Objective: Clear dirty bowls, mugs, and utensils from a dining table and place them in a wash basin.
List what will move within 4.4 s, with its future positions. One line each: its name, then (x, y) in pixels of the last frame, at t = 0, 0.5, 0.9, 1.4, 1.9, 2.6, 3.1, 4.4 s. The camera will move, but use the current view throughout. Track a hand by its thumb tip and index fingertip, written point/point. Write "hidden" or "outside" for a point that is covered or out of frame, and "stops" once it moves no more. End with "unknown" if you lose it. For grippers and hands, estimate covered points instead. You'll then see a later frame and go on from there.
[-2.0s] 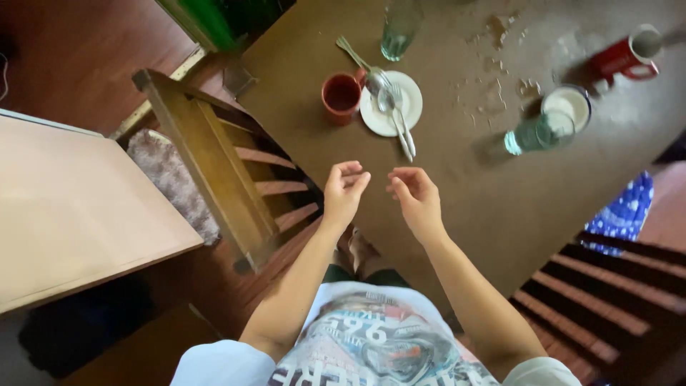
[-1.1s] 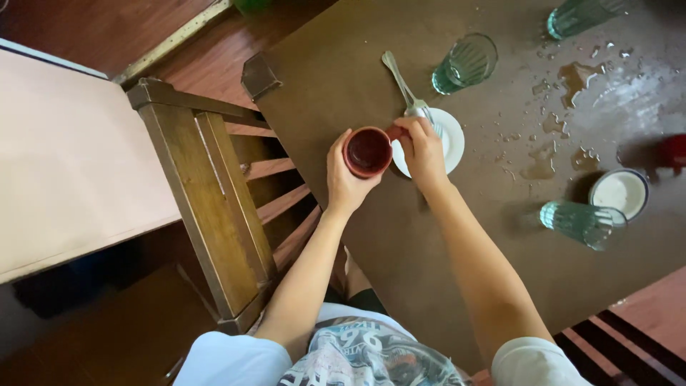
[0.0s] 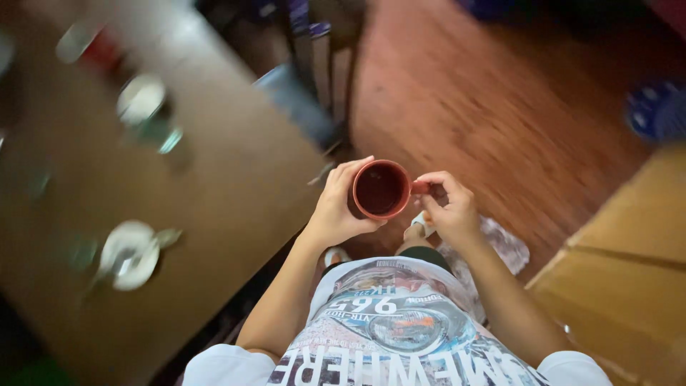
reddish-brown ceramic mug: (382, 189) (614, 151) outside outside outside outside outside outside
left hand: (381, 223)/(370, 159) (599, 176)/(631, 123) outside outside outside outside outside outside
right hand: (422, 194)/(419, 183) (619, 189)/(635, 175) outside outside outside outside outside outside

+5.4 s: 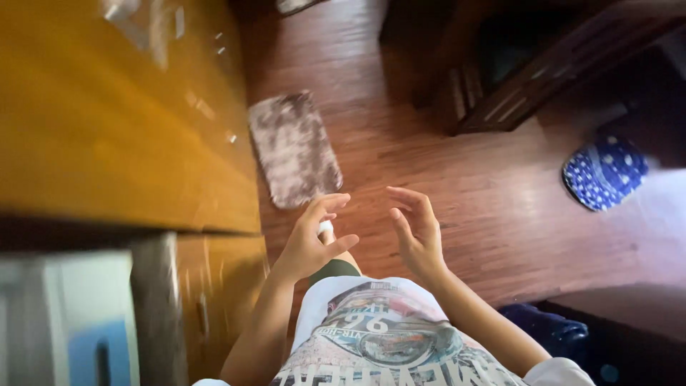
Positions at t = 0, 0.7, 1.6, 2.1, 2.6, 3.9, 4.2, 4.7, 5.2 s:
green-tinted drinking glass: hidden hidden outside outside outside (462, 136) (375, 266) outside outside
left hand: (354, 239)/(346, 198) outside outside outside outside (461, 106)/(499, 142) (385, 234)/(399, 299) outside outside
right hand: (393, 212)/(395, 193) outside outside outside outside (461, 129)/(445, 162) (394, 256)/(349, 284) outside outside

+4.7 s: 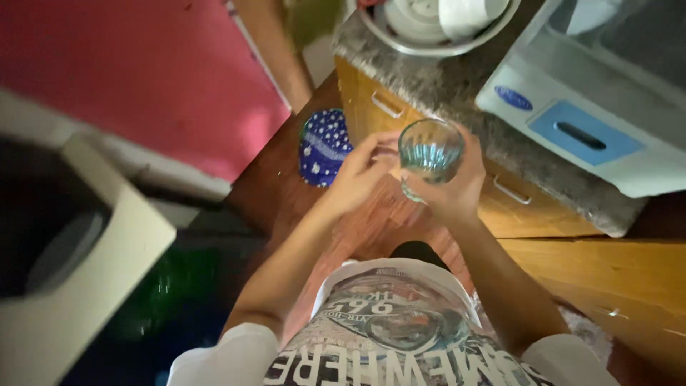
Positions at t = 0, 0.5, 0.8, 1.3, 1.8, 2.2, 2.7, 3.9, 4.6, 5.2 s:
green-tinted drinking glass: (430, 157) (428, 3) outside outside outside outside outside outside outside outside
left hand: (394, 164)/(399, 135) (413, 15)/(419, 5) (424, 11)/(430, 1) outside outside outside outside outside outside outside
right hand: (406, 174)/(450, 125) (408, 18)/outside outside outside outside (426, 24)/(427, 20) outside outside outside (426, 4)/outside

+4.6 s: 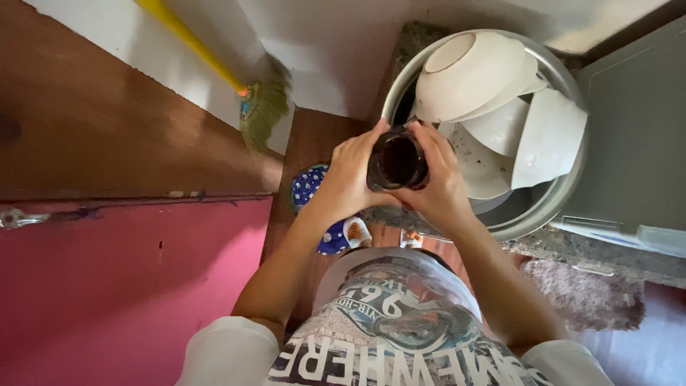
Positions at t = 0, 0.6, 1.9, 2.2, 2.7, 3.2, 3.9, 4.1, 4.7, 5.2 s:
green-tinted drinking glass: (398, 160) (423, 158) hidden hidden hidden hidden hidden hidden hidden hidden
left hand: (398, 203)/(380, 120) (523, 280)/(549, 230) outside outside outside outside outside outside outside outside
right hand: (393, 185)/(415, 125) (545, 238)/(561, 216) outside outside outside outside outside outside outside outside

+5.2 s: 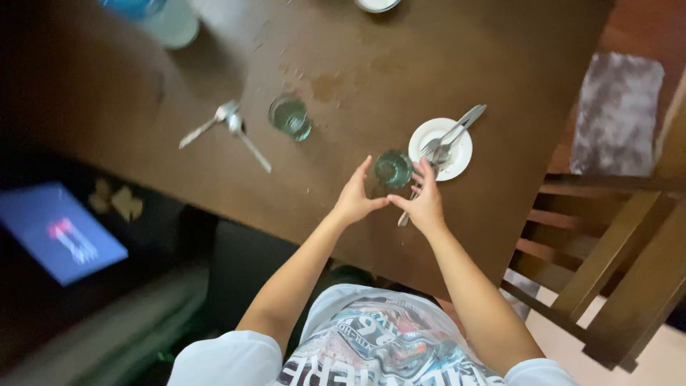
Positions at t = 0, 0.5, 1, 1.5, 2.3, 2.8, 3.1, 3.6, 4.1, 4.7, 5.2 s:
green-tinted drinking glass: (393, 169) (406, 184) (507, 332) outside outside outside outside outside outside outside outside
left hand: (387, 203)/(366, 157) (398, 199)/(405, 161) (488, 343)/(514, 310) outside outside outside outside outside outside outside outside
right hand: (389, 197)/(424, 157) (392, 200)/(416, 169) (488, 347)/(527, 324) outside outside outside outside outside outside outside outside

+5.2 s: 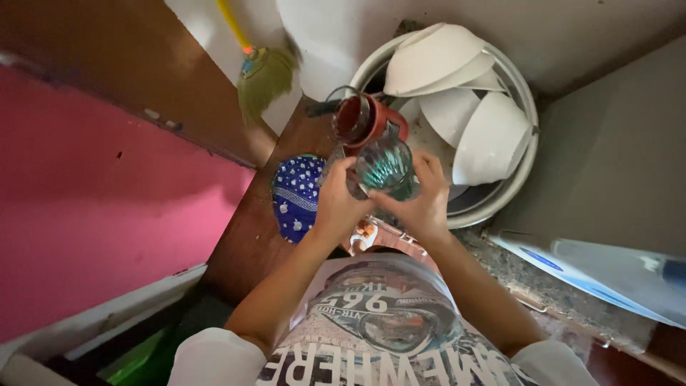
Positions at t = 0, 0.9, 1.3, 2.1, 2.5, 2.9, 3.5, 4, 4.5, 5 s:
green-tinted drinking glass: (385, 168) (369, 170) (369, 170) hidden hidden hidden hidden hidden hidden hidden
left hand: (380, 195)/(359, 159) (368, 234)/(359, 215) (439, 335)/(463, 313) outside outside outside outside outside outside outside
right hand: (374, 193)/(400, 155) (364, 212)/(426, 184) (460, 342)/(495, 344) outside outside outside outside outside outside outside

